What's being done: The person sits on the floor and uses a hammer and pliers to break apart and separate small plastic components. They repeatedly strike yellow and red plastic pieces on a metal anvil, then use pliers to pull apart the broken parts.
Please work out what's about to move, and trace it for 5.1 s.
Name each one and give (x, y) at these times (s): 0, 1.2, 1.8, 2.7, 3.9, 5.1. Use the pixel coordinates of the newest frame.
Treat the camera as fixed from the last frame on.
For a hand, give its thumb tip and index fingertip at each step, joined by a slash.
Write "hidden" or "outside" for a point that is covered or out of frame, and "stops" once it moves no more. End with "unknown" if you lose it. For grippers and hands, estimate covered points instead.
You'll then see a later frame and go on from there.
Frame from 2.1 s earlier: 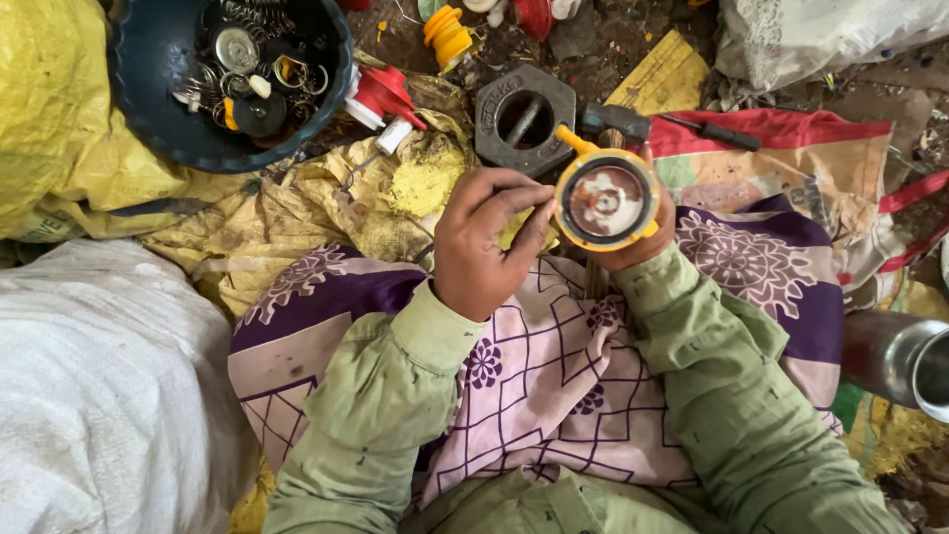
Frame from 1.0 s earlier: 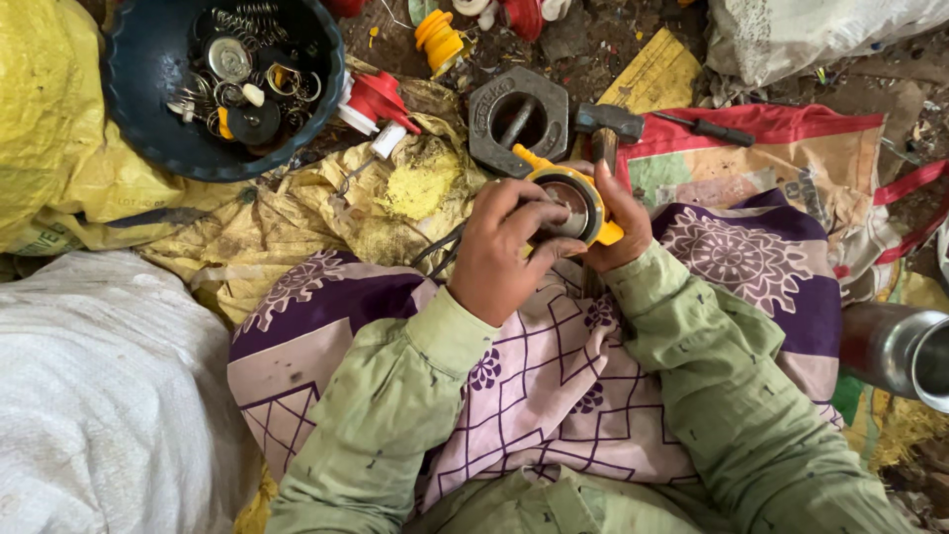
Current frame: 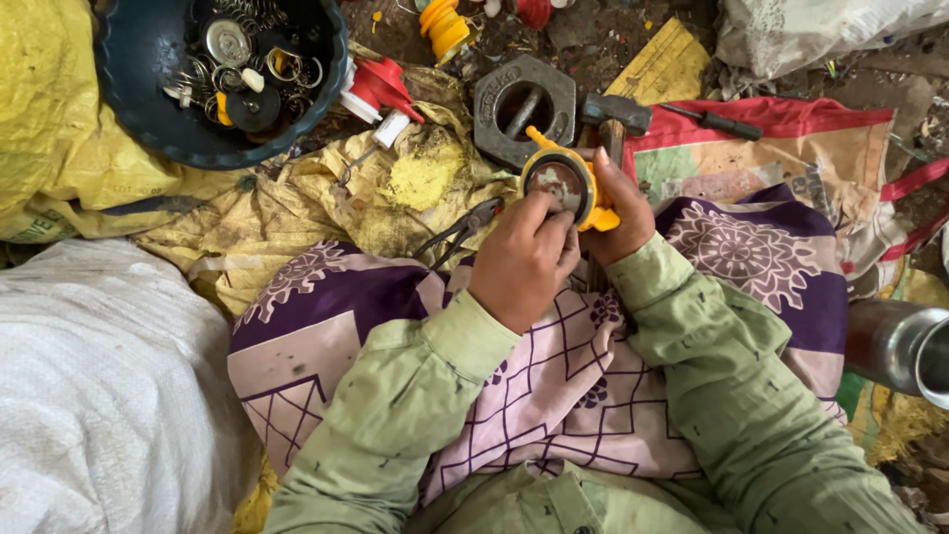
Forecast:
yellow plastic housing: (569, 187) (571, 188) (569, 188) (559, 188) (587, 155) (599, 157)
black round diaphragm disc: (558, 185) (557, 186) (552, 184) (543, 179) (631, 266) (476, 134)
left hand: (573, 238)/(569, 220) (559, 220)/(549, 213) (558, 226)/(543, 215) (561, 205)/(547, 200) (606, 271)/(587, 267) (420, 148)/(430, 163)
right hand: (611, 153)/(564, 154) (600, 153)/(565, 158) (560, 215)/(585, 152) (583, 163)/(562, 164) (613, 134)/(594, 131) (647, 136)/(600, 126)

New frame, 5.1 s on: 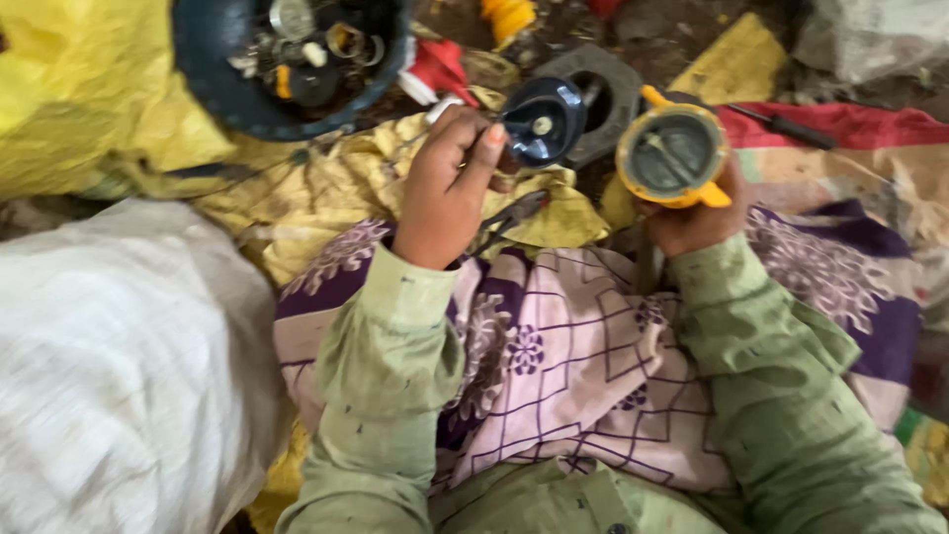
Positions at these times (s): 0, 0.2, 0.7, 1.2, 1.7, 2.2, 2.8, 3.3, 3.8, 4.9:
yellow plastic housing: (672, 154) (679, 153) (670, 162) (692, 173) (718, 135) (702, 134) (717, 138) (717, 127) (722, 125) (683, 159)
black round diaphragm disc: (541, 123) (409, 26) (374, 19) (338, 12) stops
dark metal pliers: (507, 218) (507, 218) (507, 218) (507, 218) (507, 218) (507, 218) (507, 218) (555, 191) (576, 161) (678, 217)
left hand: (495, 129)/(501, 145) (367, 76)/(389, 71) (508, 124)/(507, 117) (528, 166)/(517, 158) (553, 189)/(563, 183) (557, 187)/(559, 182) (468, 152)/(455, 156) (503, 182)/(498, 187) (510, 181)/(498, 178) (613, 258)/(598, 236)
right hand: (728, 136)/(677, 123) (726, 129)/(675, 116) (724, 142)/(672, 133) (744, 145)/(697, 124) (778, 121)/(713, 111) (776, 131)/(712, 117) (771, 121)/(714, 116) (781, 110)/(723, 103) (790, 106)/(741, 99) (723, 125)/(719, 119)

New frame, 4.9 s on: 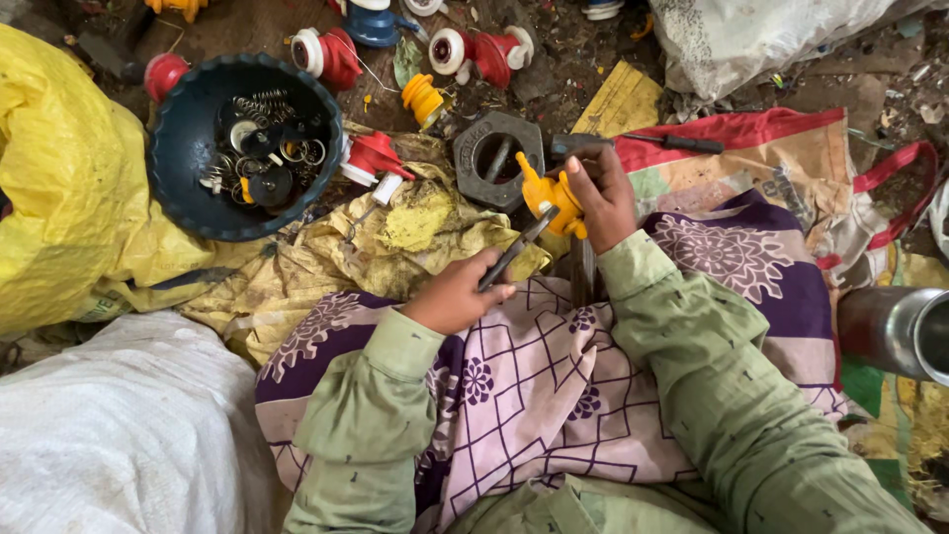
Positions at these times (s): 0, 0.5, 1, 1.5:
yellow plastic housing: (553, 197) (560, 194) (445, 143) (456, 139)
dark metal pliers: (517, 248) (510, 248) (428, 199) (445, 185)
hammer with wooden handle: (583, 252) (583, 252) (583, 252) (556, 220)
left hand: (516, 291)/(502, 275) (522, 300)/(485, 284) (467, 233)/(434, 232) (489, 217)/(462, 213)
right hand: (573, 165)/(572, 160) (585, 160)/(584, 158) (590, 206)/(595, 201) (589, 191)/(561, 213)

